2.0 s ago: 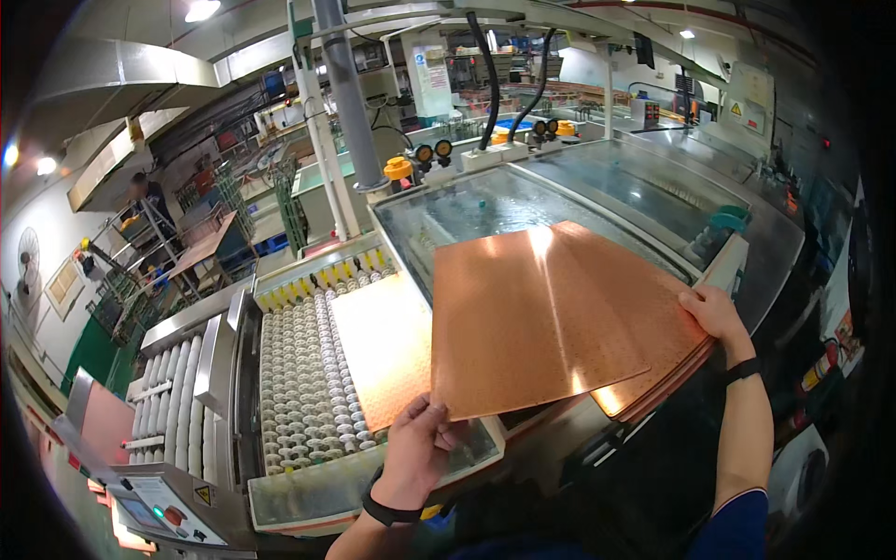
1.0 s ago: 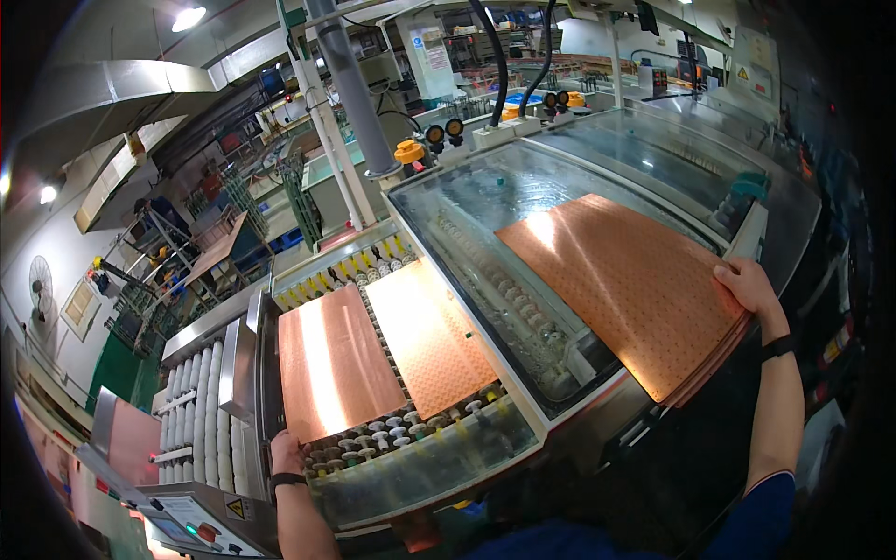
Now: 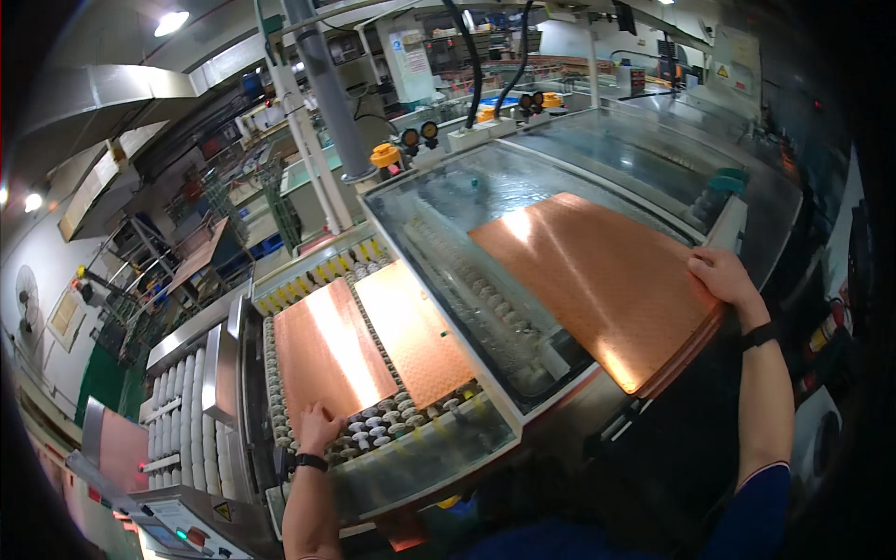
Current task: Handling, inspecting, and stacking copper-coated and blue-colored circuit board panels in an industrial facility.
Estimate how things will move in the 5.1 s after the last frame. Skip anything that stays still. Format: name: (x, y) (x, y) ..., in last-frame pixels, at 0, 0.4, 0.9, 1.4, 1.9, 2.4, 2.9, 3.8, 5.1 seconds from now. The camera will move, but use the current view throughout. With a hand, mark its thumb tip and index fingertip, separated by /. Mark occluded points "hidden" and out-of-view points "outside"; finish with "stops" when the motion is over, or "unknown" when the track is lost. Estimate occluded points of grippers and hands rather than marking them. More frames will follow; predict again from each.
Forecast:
copper-coated panel: (330, 354) (358, 350) stops
copper-coated panel: (602, 284) (560, 293) (553, 305) (549, 306) (538, 282) (561, 267) (559, 270) (557, 265) (560, 262)
left hand: (343, 419)/(321, 414) (428, 373)/(442, 367) (458, 399)/(468, 384) (440, 396)/(449, 393) (426, 415)/(429, 413) (443, 384)/(446, 386) (433, 386)/(448, 389) (434, 382)/(446, 381) (437, 379)/(446, 365)
right hand: (693, 263)/(693, 258) (661, 295)/(663, 275) (684, 265)/(692, 265) (675, 270)/(688, 267) (667, 256)/(674, 260) (680, 254)/(687, 259) stops

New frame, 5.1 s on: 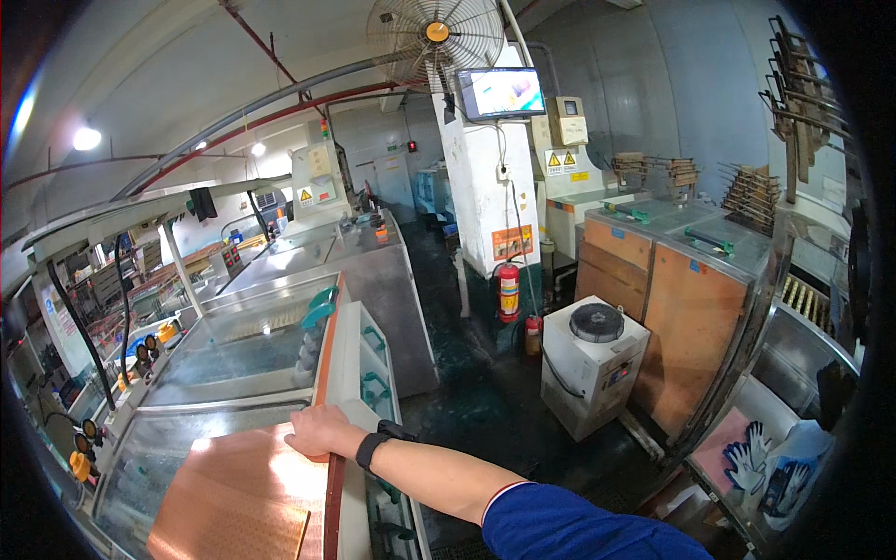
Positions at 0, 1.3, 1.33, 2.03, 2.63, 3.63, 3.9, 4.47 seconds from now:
copper-coated panel: (227, 510) outside outside hidden hidden hidden hidden hidden
copper-coated panel: hidden (289, 494) (289, 494) (289, 494) (289, 494) (236, 500) (236, 507) (231, 519)
right hand: (291, 436)/(306, 429) (287, 456)/(291, 455) (292, 447)/(300, 444) (300, 426)/(312, 413) (300, 426)/(313, 414) (288, 512)/(296, 497) (297, 459)/(311, 445) (299, 435)/(311, 423)

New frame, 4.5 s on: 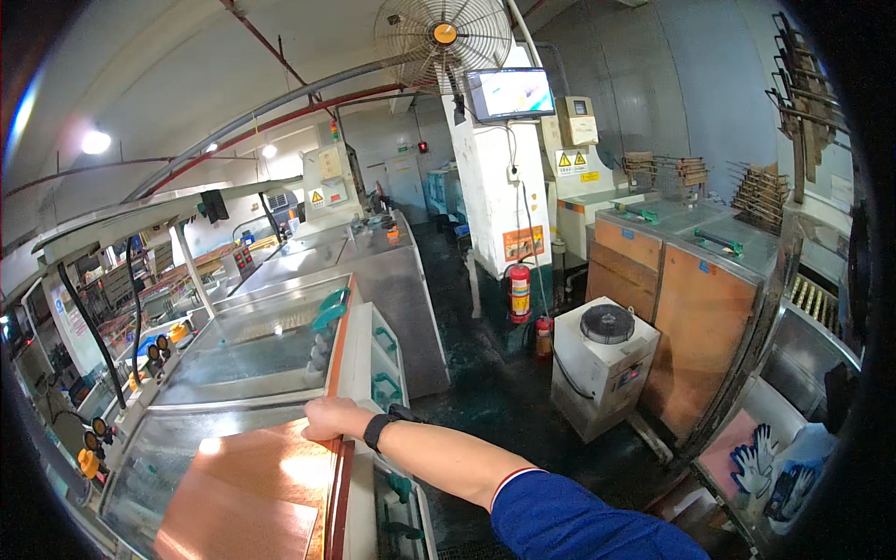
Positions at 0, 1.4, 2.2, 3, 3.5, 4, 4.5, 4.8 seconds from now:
copper-coated panel: (235, 521) (224, 525) (237, 511) (233, 559) hidden hidden hidden hidden
right hand: (304, 437)/(316, 426) (285, 459)/(304, 442) (286, 457)/(305, 441) (291, 461)/(302, 453) (297, 447)/(315, 433) stops

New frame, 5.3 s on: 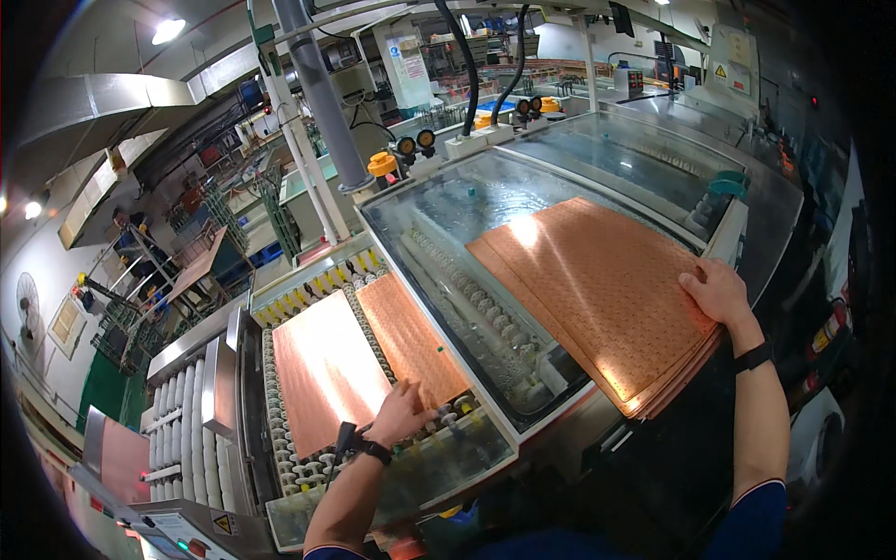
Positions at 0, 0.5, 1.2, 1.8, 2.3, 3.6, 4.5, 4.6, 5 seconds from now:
copper-coated panel: (329, 371) (338, 360) (401, 332) stops
copper-coated panel: (605, 295) (605, 295) (539, 293) (545, 282) (536, 282) (546, 288) (563, 315) (554, 317) (542, 325)
left hand: (428, 412)/(414, 388) (347, 422)/(308, 413) (384, 398)/(372, 381) (462, 384)/(490, 383) (456, 391)/(467, 397) (431, 401)/(442, 405) (447, 412)/(455, 402) (440, 396)/(449, 397) (430, 397)/(436, 382)
right hand: (686, 277)/(702, 279) (688, 278)/(702, 277) (656, 296)/(662, 292) (671, 293)/(687, 285) (674, 296)/(688, 299) (680, 285)/(694, 290) (680, 286)/(686, 280) (685, 286)/(696, 281) (691, 290)/(702, 286)

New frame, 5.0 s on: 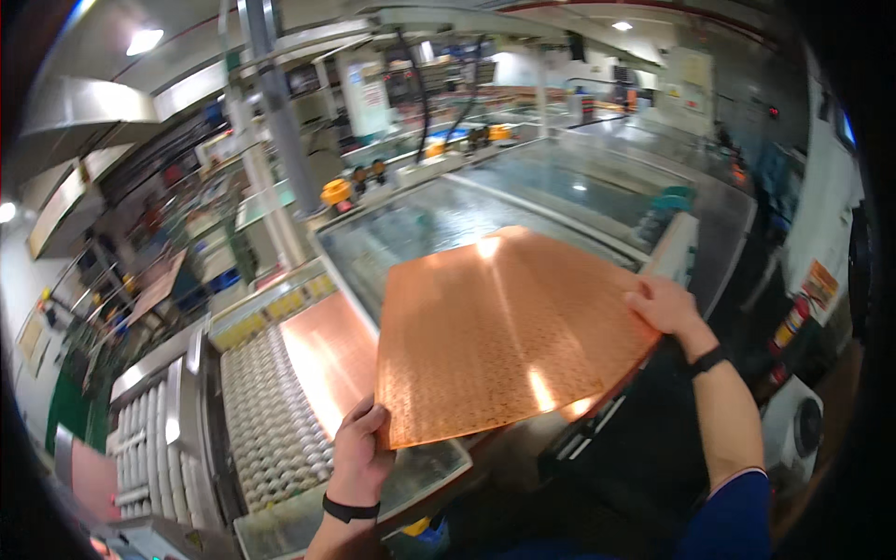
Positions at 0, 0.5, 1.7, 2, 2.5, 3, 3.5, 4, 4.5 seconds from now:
copper-coated panel: (483, 340) (271, 391) (286, 409) (291, 403) (345, 387) stops
copper-coated panel: (602, 301) (602, 301) (602, 301) (525, 323) (504, 329) (481, 336) (501, 314) (501, 301) (498, 301)
copper-coated panel: hidden hidden hidden hidden (600, 304) (590, 302) (587, 301) (570, 302) (570, 302)
left hand: (379, 411)/(384, 397) (226, 460)/(227, 448) (285, 475)/(265, 471) (304, 438)/(288, 429) (390, 406)/(392, 405) (381, 417)/(371, 425) (393, 418)/(390, 424) (386, 408)/(386, 405) (383, 405)/(385, 406)
right hand: (627, 298)/(640, 294) (632, 294)/(642, 279) (634, 293)/(644, 285) (614, 312)/(628, 308) (619, 300)/(640, 282) (624, 290)/(647, 285) (641, 294)/(657, 300) (614, 288)/(630, 280) (616, 288)/(628, 283)

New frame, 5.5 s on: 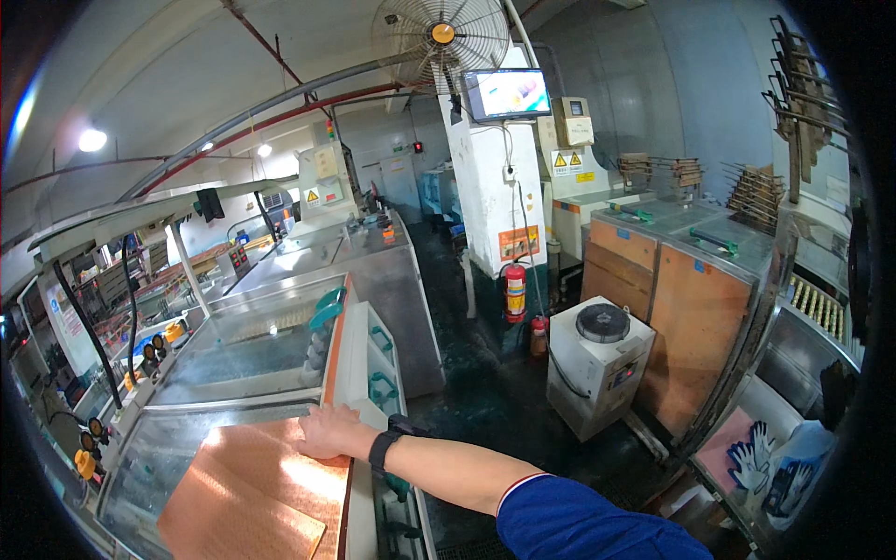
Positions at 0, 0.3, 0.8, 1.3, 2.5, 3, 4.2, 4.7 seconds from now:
copper-coated panel: (235, 515) (239, 519) (234, 549) hidden hidden hidden hidden hidden
copper-coated panel: (287, 466) (287, 466) (287, 466) (287, 466) (287, 466) (254, 541) outside hidden
right hand: (301, 445)/(312, 426) (299, 445)/(312, 428) (303, 445)/(313, 439) (311, 433)/(326, 420) (307, 437)/(325, 425) (294, 532)/(295, 508) (333, 405)/(346, 396) (347, 360)/(353, 363)

